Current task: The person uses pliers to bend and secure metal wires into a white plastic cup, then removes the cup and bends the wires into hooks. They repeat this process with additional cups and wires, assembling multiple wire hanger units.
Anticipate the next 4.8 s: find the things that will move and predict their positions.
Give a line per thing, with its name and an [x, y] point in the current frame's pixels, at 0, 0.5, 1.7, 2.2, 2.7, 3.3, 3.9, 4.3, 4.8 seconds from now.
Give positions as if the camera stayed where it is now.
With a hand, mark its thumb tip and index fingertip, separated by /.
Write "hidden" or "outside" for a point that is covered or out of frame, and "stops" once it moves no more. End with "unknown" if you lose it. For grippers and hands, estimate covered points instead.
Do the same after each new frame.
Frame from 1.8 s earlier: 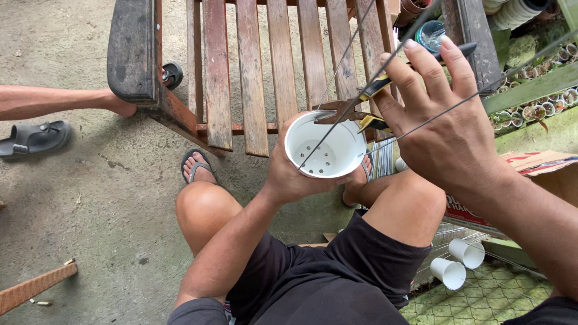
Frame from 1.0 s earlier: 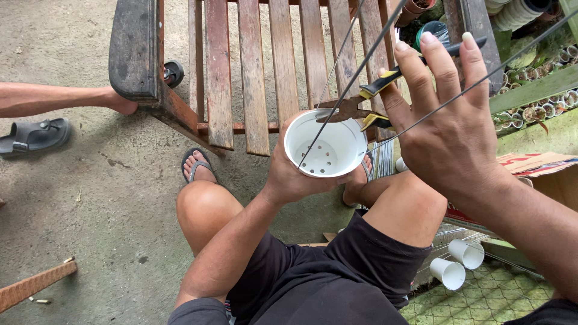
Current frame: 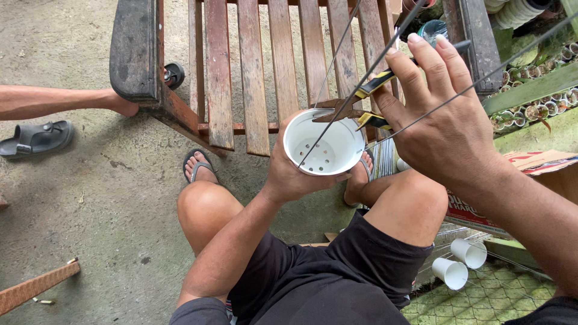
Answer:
white plastic cup with drainage holes: [323, 143] [338, 132] [359, 116] [338, 113] [341, 131] [366, 145] [389, 144] [400, 134] [396, 130]
three-strand metal wire hanger: [373, 68] [384, 48] [407, 27] [412, 29] [346, 33] [358, 51] [409, 58] [436, 52] [425, 44]
pliers with yellow and black handles: [368, 103] [385, 93] [411, 76] [386, 68] [397, 84] [427, 104] [443, 103] [453, 96] [449, 90]
left hand: [344, 177]/[312, 114] [359, 167]/[328, 106] [384, 148]/[350, 87] [359, 158]/[326, 81] [360, 170]/[330, 102] [384, 184]/[355, 115] [405, 182]/[382, 117] [414, 170]/[391, 107] [410, 167]/[388, 104]
right hand: [394, 107]/[384, 83] [408, 96]/[403, 70] [437, 83]/[433, 50] [409, 69]/[401, 45] [423, 87]/[413, 57] [454, 110]/[442, 77] [470, 104]/[460, 80] [476, 98]/[469, 73] [474, 91]/[461, 69]

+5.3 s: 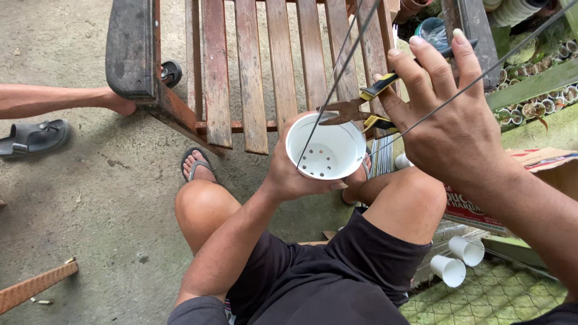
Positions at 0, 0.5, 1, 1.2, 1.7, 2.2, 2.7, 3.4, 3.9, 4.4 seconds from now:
white plastic cup with drainage holes: [325, 146] [322, 154] [304, 154] [296, 161] [288, 175] [294, 181] [292, 184] [292, 202] [298, 204] [308, 201]
three-strand metal wire hanger: [349, 56] [349, 63] [322, 59] [307, 64] [296, 74] [310, 84] [313, 93] [325, 112] [326, 107] [342, 102]
pliers with yellow and black handles: [372, 107] [369, 116] [350, 116] [342, 123] [330, 141] [338, 148] [334, 152] [338, 171] [344, 174] [357, 170]
left hand: [341, 188]/[315, 113] [336, 193]/[312, 124] [320, 196]/[295, 126] [313, 202]/[288, 132] [304, 217]/[278, 142] [311, 224]/[284, 150] [307, 223]/[282, 154] [309, 243]/[283, 172] [312, 246]/[288, 174] [324, 242]/[300, 171]
right hand: [400, 109]/[385, 86] [395, 122]/[375, 98] [377, 120]/[358, 96] [366, 126]/[350, 106] [358, 155]/[350, 133] [365, 161]/[354, 141] [359, 165]/[349, 146] [363, 183]/[354, 165] [372, 185]/[361, 169] [385, 176]/[378, 164]

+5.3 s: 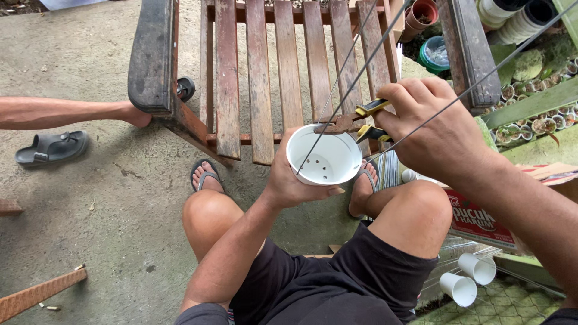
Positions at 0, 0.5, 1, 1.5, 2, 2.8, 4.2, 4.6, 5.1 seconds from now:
white plastic cup with drainage holes: [324, 155] [349, 147] [363, 130] [380, 129] [378, 124] [372, 111] [378, 110] [376, 113] [360, 71]
three-strand metal wire hanger: [371, 59] [364, 71] [388, 56] [394, 56] [376, 55] [366, 41] [391, 35] [390, 40] [359, 18]
pliers with yellow and black handles: [368, 121] [391, 117] [400, 100] [421, 96] [417, 90] [409, 80] [405, 53] [399, 57] [401, 56]
left hand: [338, 191]/[317, 129] [362, 178]/[342, 125] [373, 159]/[358, 112] [391, 159]/[373, 111] [390, 152]/[372, 106] [384, 135]/[365, 94] [386, 131]/[376, 94] [383, 139]/[375, 96] [379, 90]/[352, 62]
right hand: [395, 125]/[388, 119] [412, 122]/[405, 116] [422, 104]/[414, 102] [441, 96]/[436, 92] [437, 91]/[443, 92] [431, 82]/[432, 80] [382, 78]/[381, 82] [380, 80]/[378, 86] [386, 60]/[376, 69]

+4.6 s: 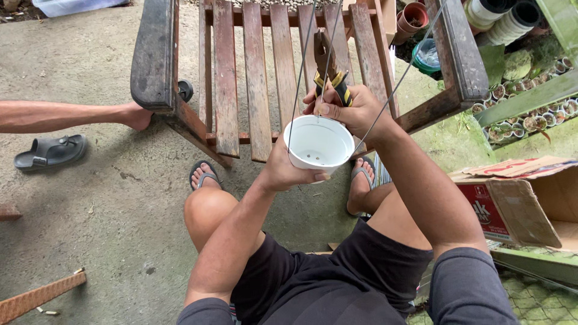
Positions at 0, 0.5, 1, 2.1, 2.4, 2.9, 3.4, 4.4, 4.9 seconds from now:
white plastic cup with drainage holes: [319, 144] [296, 94] [296, 89] [309, 103] [299, 92] [324, 88] [354, 82] [364, 119] [373, 112]
three-strand metal wire hanger: [329, 56] [288, 29] [289, 27] outside outside [362, 8] [399, 5] [371, 14] [415, 8]
pliers with yellow and black handles: [331, 81] [345, 76] [364, 86] [337, 115] [347, 109] [421, 123] stops
left hand: [326, 178]/[319, 123] [319, 117]/[288, 82] [322, 107]/[282, 78] [325, 115]/[291, 84] [328, 111]/[279, 76] [348, 101]/[298, 73] [374, 94]/[319, 61] [383, 154]/[353, 97] [390, 146]/[352, 83]
right hand: [320, 105]/[321, 112] [335, 77]/[326, 87] [349, 91]/[337, 95] [325, 126]/[340, 114] [336, 113]/[352, 101] [328, 105]/[338, 89] [356, 101]/[359, 94] [434, 106]/[405, 90] [396, 148]/[404, 74]

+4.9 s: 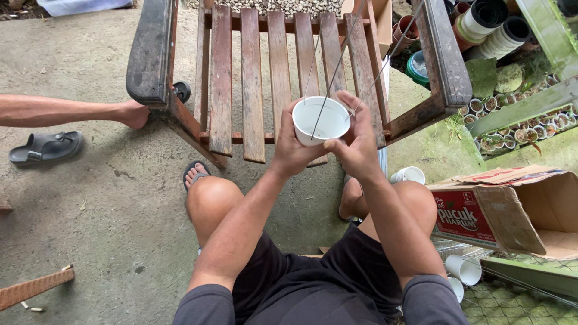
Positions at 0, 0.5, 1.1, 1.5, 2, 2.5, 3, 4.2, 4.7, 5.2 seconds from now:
white plastic cup with drainage holes: [321, 121] [334, 133] [290, 203] [280, 220] [278, 238] [281, 233] [281, 239] [253, 263] [266, 259] [262, 269]
three-strand metal wire hanger: [343, 52] [388, 59] [296, 90] [307, 91] [346, 102] [333, 104] [295, 108] [324, 121] [336, 135] [297, 113]
left hand: [335, 146]/[308, 100] [325, 172]/[302, 105] [313, 101]/[326, 7] [318, 105]/[322, 109] [337, 160]/[336, 150] [324, 155]/[331, 146] [300, 146]/[310, 129] [316, 149]/[325, 140] [319, 163]/[332, 169] [291, 145]/[306, 148]
right hand: [329, 146]/[344, 95] [322, 149]/[352, 109] [280, 219]/[298, 187] [288, 216]/[311, 173] [345, 96]/[328, 87] [333, 112]/[305, 120] [438, 26]/[457, 8] [340, 72]/[317, 93] [358, 10]/[354, 44] outside

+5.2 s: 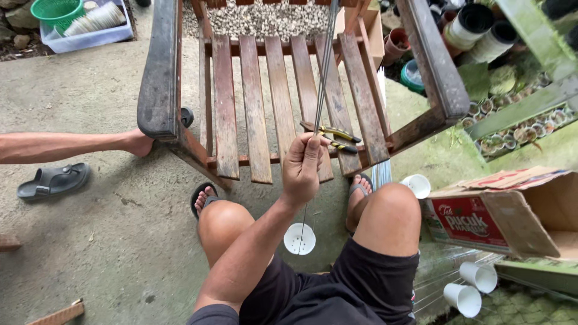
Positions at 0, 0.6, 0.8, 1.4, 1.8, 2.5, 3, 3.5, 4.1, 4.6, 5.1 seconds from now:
white plastic cup with drainage holes: [300, 238] [307, 251] [318, 244] [318, 234] [308, 224] [316, 251] [283, 238] outside outside [406, 305] [401, 290]
three-strand metal wire hanger: [319, 117] [333, 123] [347, 104] [354, 129] [325, 133] [289, 185] [302, 159] [553, 324] [454, 299] [407, 286] [413, 273]
left hand: [316, 141]/[326, 144] [328, 145]/[339, 142] [330, 149]/[339, 144] [338, 165]/[343, 174] [321, 152]/[330, 160] [282, 147]/[292, 152] [268, 154]/[276, 155] [321, 193]/[324, 181] [329, 222]/[340, 214] [340, 246]/[350, 236] [322, 230]/[330, 220]
right hand: outside/[480, 0] [392, 87]/[378, 86] [338, 112]/[327, 109] [434, 9]/[404, 27] [460, 19]/[444, 16] [281, 197]/[286, 189] [298, 168]/[301, 153] outside [462, 287]/[449, 287] [418, 268]/[402, 271] [397, 265]/[421, 297]

